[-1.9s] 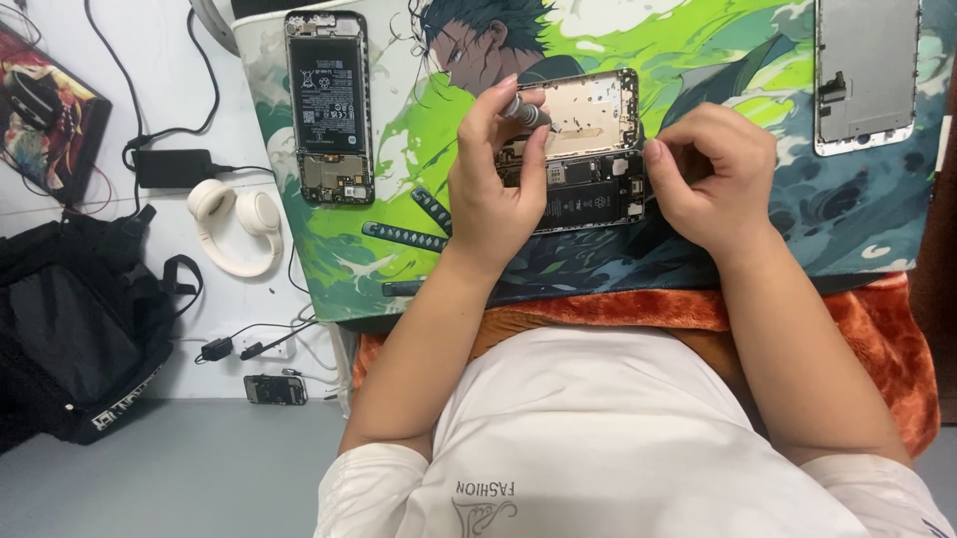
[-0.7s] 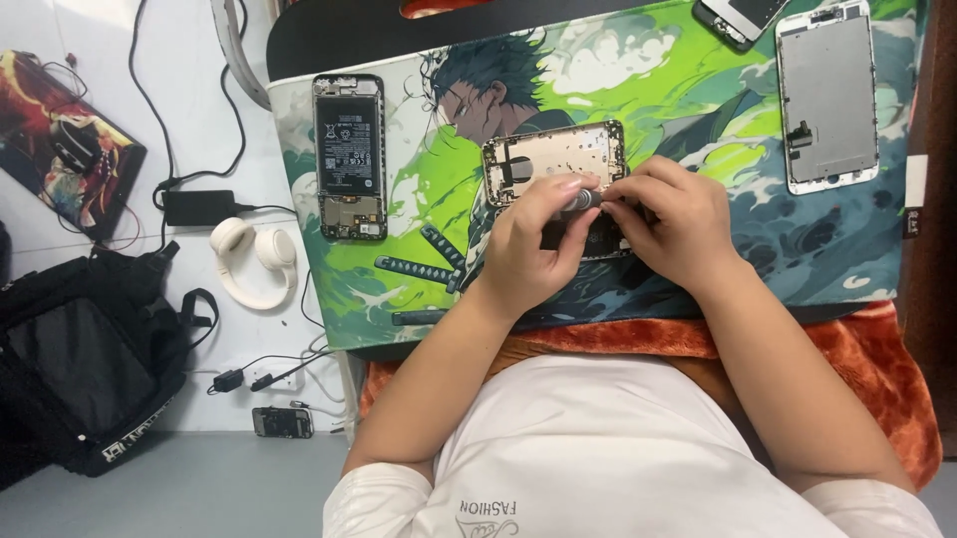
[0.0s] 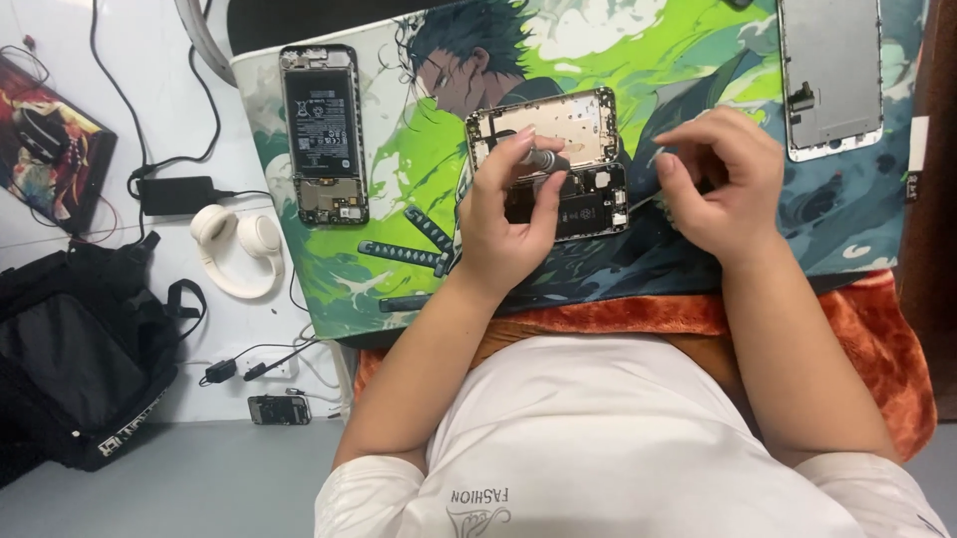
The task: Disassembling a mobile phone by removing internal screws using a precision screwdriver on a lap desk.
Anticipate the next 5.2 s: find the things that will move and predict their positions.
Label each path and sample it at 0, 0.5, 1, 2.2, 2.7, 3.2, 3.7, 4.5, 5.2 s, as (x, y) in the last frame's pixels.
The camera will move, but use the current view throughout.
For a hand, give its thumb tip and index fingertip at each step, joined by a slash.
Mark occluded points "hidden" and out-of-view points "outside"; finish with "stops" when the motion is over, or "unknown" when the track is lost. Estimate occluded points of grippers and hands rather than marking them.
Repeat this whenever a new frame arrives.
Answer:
grey precision screwdriver: (550, 161) (579, 177) hidden (613, 185) (564, 154) (532, 127) (529, 130) (530, 135) (534, 137)
left hand: (561, 172)/(534, 130) (593, 185)/(588, 149) (608, 195)/(621, 166) (630, 204)/(621, 200) (574, 170)/(553, 129) (543, 144)/(509, 101) (542, 147)/(499, 107) (546, 154)/(495, 113) (549, 155)/(498, 114)
right hand: (652, 151)/(651, 143) (630, 163)/(639, 169) (627, 173)/(634, 172) (630, 179)/(636, 170) (628, 175)/(635, 172) (628, 174)/(635, 167) (598, 165)/(603, 149) (571, 152)/(571, 136) (577, 151)/(579, 143)

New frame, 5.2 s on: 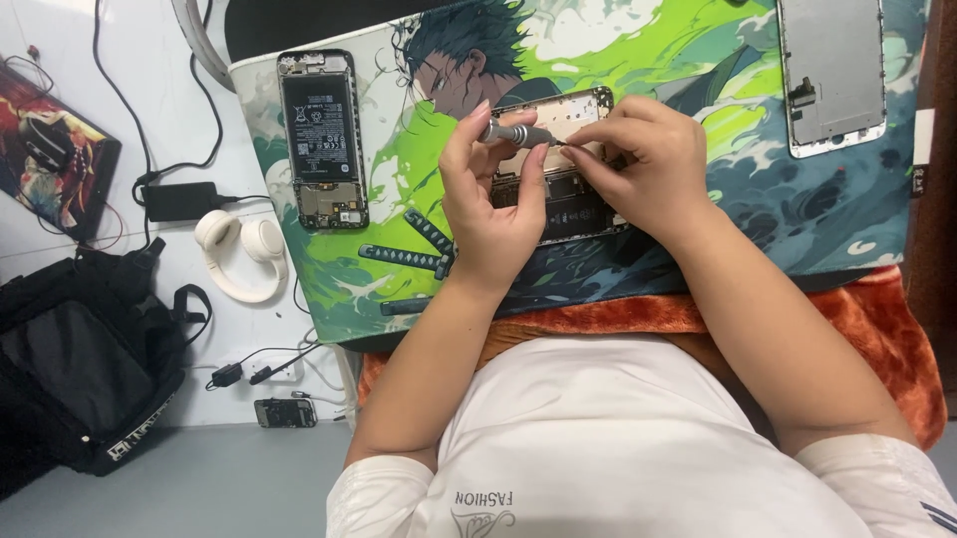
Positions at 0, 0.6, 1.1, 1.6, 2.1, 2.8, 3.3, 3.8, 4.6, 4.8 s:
grey precision screwdriver: (528, 136) (528, 137) (526, 137) (535, 141) (528, 157) (561, 172) (595, 182) (607, 181) (628, 198) hidden
left hand: (544, 154)/(490, 114) (545, 156)/(491, 116) (544, 155)/(491, 115) (547, 151)/(507, 108) (544, 167)/(507, 137) (579, 182)/(561, 148) (607, 190)/(607, 154) (611, 194)/(609, 164) (634, 198)/(643, 196) (665, 215)/(661, 211)
right hand: (573, 149)/(575, 140) (569, 149)/(573, 141) (571, 151)/(569, 141) (570, 151)/(568, 148) (632, 155)/(633, 140) (788, 301)/(787, 306) unknown

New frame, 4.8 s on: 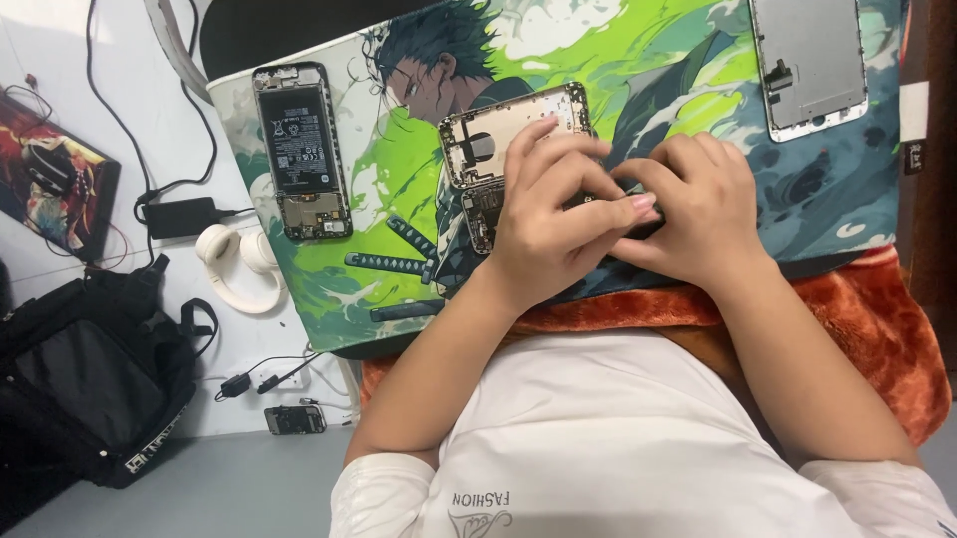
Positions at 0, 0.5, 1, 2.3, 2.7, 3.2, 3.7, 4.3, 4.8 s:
grey precision screwdriver: hidden hidden hidden (525, 107) (532, 106) (531, 113) (576, 144) (570, 172) (574, 181)
left hand: (648, 213)/(643, 210) (625, 197)/(637, 203) (647, 205)/(644, 215) (538, 130)/(494, 77) (545, 128)/(508, 74) (547, 132)/(507, 87) (590, 160)/(559, 111) (589, 170)/(615, 143) (589, 179)/(629, 160)
right hand: (615, 214)/(624, 174) (607, 219)/(627, 175) (612, 217)/(628, 173) (597, 222)/(622, 175) (600, 220)/(625, 174) (592, 173)/(601, 147) (606, 152)/(604, 145) (604, 152)/(620, 168) (611, 154)/(611, 168)

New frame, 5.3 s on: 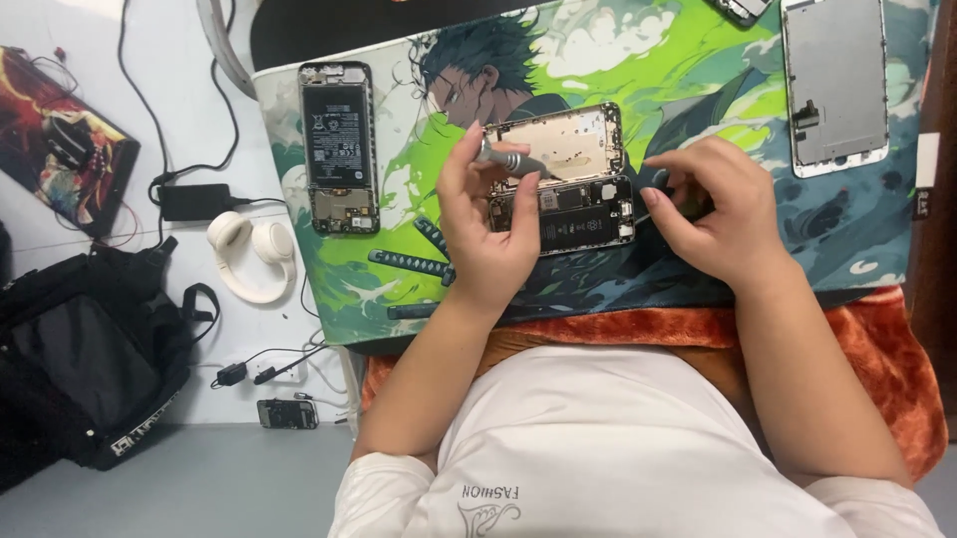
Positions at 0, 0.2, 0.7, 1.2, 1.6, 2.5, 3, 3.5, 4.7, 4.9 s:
grey precision screwdriver: (519, 163) (534, 172) (571, 177) hidden hidden (611, 183) (607, 185) (608, 186) (531, 134) (547, 147)
left hand: (534, 175)/(474, 127) (550, 183)/(512, 141) (581, 184)/(579, 149) (585, 187)/(589, 157) (603, 179)/(614, 173) (619, 189)/(613, 180) (608, 187)/(604, 198) (600, 187)/(612, 193) (546, 150)/(508, 105) (565, 162)/(525, 117)
right hand: (648, 180)/(648, 160) (647, 169)/(645, 164) (643, 170)/(641, 171) stops

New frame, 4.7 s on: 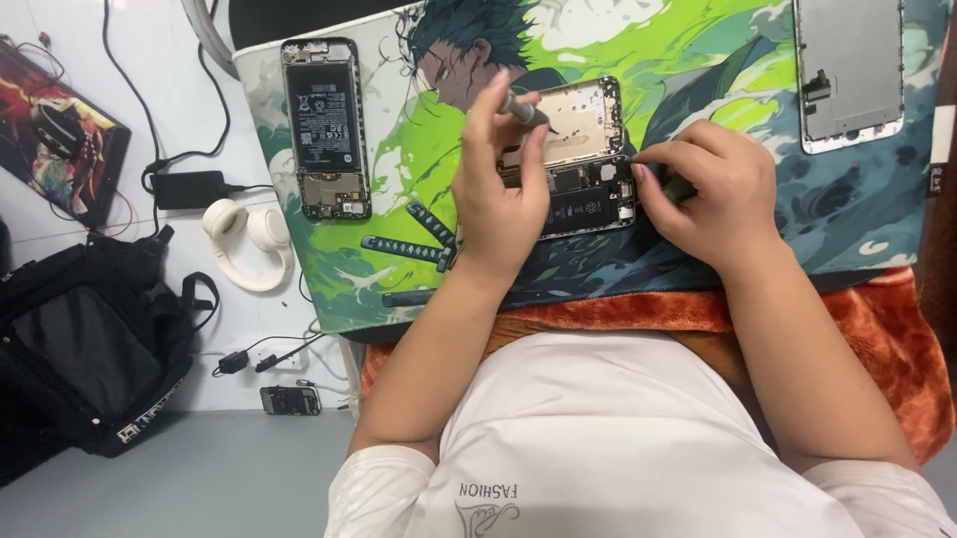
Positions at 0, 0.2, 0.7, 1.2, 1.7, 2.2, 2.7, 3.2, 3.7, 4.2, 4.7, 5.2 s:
grey precision screwdriver: (526, 114) (544, 127) (612, 167) (613, 170) (609, 169) (607, 169) (627, 187) (629, 186) (630, 183) (631, 180) (632, 178) (546, 115)
left hand: (544, 131)/(501, 82) (563, 143)/(519, 95) (625, 177)/(612, 137) (625, 181)/(606, 146) (621, 179)/(599, 142) (618, 181)/(603, 147) (627, 200)/(633, 165) (628, 197)/(637, 163) (670, 222)/(676, 221) (669, 212)/(658, 223) (638, 188)/(645, 149) (563, 136)/(522, 82)

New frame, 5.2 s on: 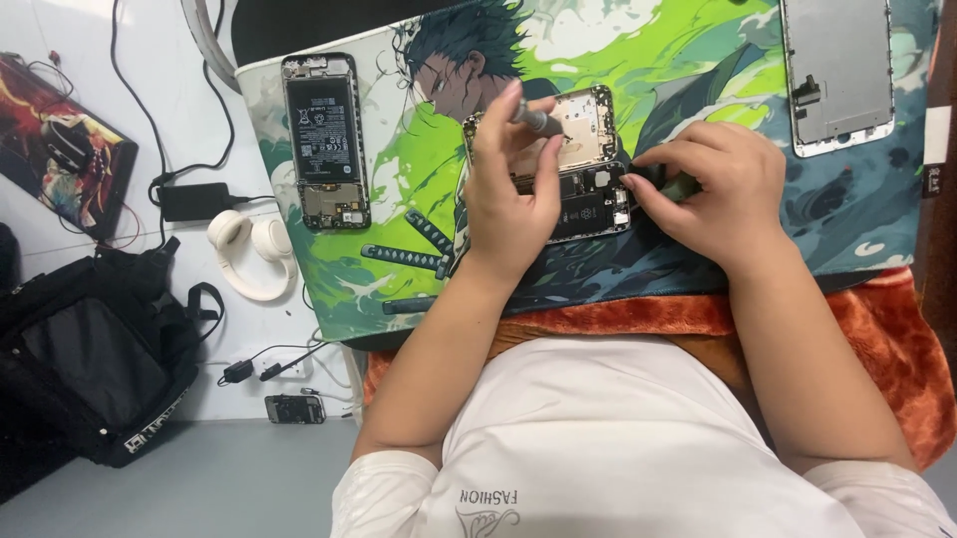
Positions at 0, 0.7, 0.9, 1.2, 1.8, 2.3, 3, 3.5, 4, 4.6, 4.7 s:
grey precision screwdriver: (540, 123) (520, 130) (519, 132) (519, 134) (515, 139) (525, 141) (537, 163) (619, 206) (620, 204) (631, 222) hidden
left hand: (557, 142)/(515, 91) (548, 142)/(486, 105) (548, 144)/(483, 110) (548, 145)/(484, 110) (548, 146)/(473, 113) (547, 149)/(493, 109) (558, 173)/(509, 128) (632, 216)/(635, 183) (631, 212)/(638, 178) (650, 237)/(660, 240) (643, 230)/(662, 237)
right hand: (636, 172)/(643, 163) (589, 164)/(595, 151) (567, 149)/(579, 136) (570, 144)/(571, 142) (565, 155)/(566, 145) (568, 154)/(563, 151) (647, 156)/(646, 150) (631, 168)/(644, 166) stops

